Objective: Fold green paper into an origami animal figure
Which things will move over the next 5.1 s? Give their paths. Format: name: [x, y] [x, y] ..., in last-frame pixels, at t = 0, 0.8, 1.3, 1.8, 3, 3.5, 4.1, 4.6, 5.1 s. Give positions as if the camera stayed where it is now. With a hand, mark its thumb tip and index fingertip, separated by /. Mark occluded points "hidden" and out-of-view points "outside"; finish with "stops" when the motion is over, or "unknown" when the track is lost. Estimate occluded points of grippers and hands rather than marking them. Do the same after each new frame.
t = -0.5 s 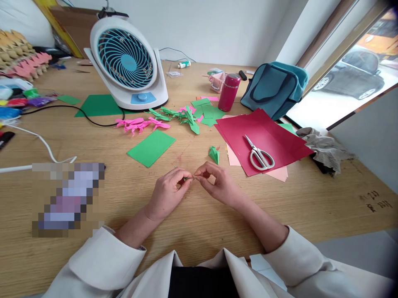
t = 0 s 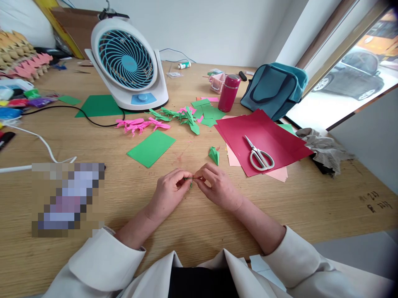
left hand: [189, 179]/[193, 180] [190, 179]/[192, 183] [190, 174]/[190, 174] [188, 169]/[192, 169] [187, 173]/[187, 172] [192, 178]/[188, 179] [193, 178]/[193, 179] [192, 173]/[190, 173] [194, 176]/[191, 175]
right hand: [196, 178]/[195, 182] [195, 179]/[196, 181] [190, 182]/[189, 177] [191, 177]/[194, 181] [197, 178]/[194, 177] [198, 182]/[194, 183] [191, 183]/[187, 185] [194, 175]/[194, 173] [195, 175]/[196, 176]

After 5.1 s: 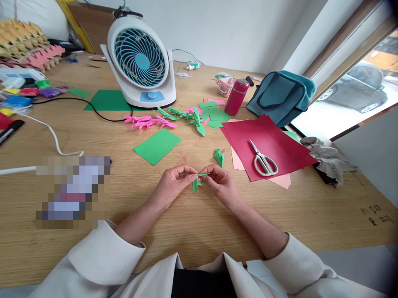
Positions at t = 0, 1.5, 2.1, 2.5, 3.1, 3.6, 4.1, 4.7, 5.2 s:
left hand: [200, 176]/[197, 175] [201, 181]/[202, 181] [202, 183]/[202, 183] [201, 183]/[201, 184] [200, 183]/[201, 181] stops
right hand: [201, 175]/[201, 176] [202, 179]/[203, 183] [203, 181]/[204, 184] [202, 185]/[203, 186] [202, 182]/[204, 186] stops

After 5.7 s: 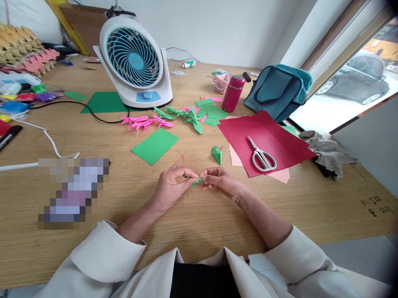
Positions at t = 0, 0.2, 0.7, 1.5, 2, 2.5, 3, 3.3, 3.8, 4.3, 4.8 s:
left hand: [197, 178]/[197, 180] [197, 179]/[197, 180] [198, 179]/[198, 165] [197, 181]/[198, 170] [198, 178]/[199, 178] [199, 179]/[199, 179] [199, 179]/[199, 181] [199, 179]/[198, 180] [198, 178]/[196, 180] [196, 176]/[195, 177] [197, 177]/[198, 177]

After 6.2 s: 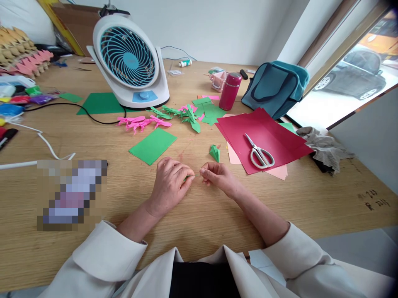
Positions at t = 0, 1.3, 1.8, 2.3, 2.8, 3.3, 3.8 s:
small green origami figure with thin legs: [188, 176] [190, 175] [194, 177] [193, 175] [197, 172] [194, 172] [194, 169]
left hand: [191, 176]/[194, 179] [191, 174]/[190, 178] [193, 174]/[193, 177] [189, 168]/[194, 168] [194, 176]/[193, 174] [196, 178]/[192, 179] [195, 173]/[187, 175]
right hand: [197, 170]/[203, 177] [203, 170]/[203, 175] [190, 182]/[193, 177] [190, 178]/[196, 176] [192, 177]/[197, 176] [193, 175]/[198, 176] [193, 174]/[197, 175]

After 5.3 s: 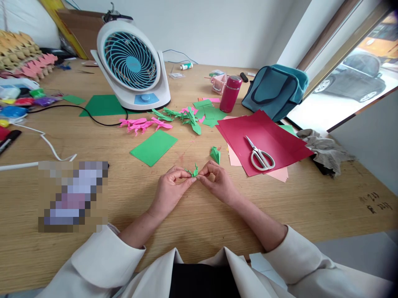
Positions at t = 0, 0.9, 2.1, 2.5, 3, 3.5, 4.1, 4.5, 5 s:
small green origami figure with thin legs: [194, 173] [195, 174] [194, 176] [192, 175] [182, 159] [188, 169] [188, 172] stops
left hand: [196, 178]/[192, 181] [193, 177]/[191, 179] [192, 178]/[192, 181] [192, 177]/[193, 178] [183, 162]/[180, 163] [187, 171]/[185, 173] [186, 173]/[184, 175] [185, 173]/[182, 168] [172, 178]/[178, 178]
right hand: [195, 175]/[201, 180] [200, 176]/[197, 174] [196, 177]/[196, 177] [196, 173]/[200, 178] [203, 169]/[201, 169] [201, 172]/[199, 174] [198, 175]/[195, 177] stops

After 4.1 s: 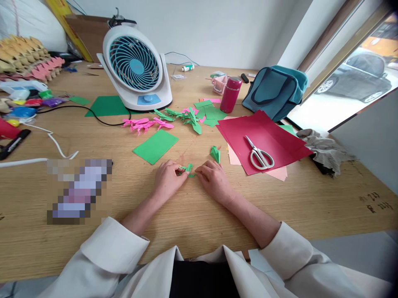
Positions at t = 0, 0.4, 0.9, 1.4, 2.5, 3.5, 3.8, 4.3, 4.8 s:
small green origami figure with thin legs: [188, 170] [187, 169] [186, 170] [186, 170] [186, 170] [187, 163] [188, 163] [188, 162] [187, 148]
left hand: [186, 171]/[184, 173] [185, 172]/[182, 166] [173, 175]/[179, 176] [175, 182]/[183, 176] [181, 177]/[182, 178] [179, 172]/[178, 173] [181, 172]/[180, 173] [184, 168]/[182, 172] [184, 154]/[182, 156]
right hand: [198, 173]/[195, 175] [197, 174]/[195, 177] [200, 173]/[196, 176] [203, 175]/[198, 177] [196, 174]/[193, 174] [210, 172]/[207, 174] [213, 154]/[216, 146] [211, 157]/[208, 148] [213, 161]/[212, 153]

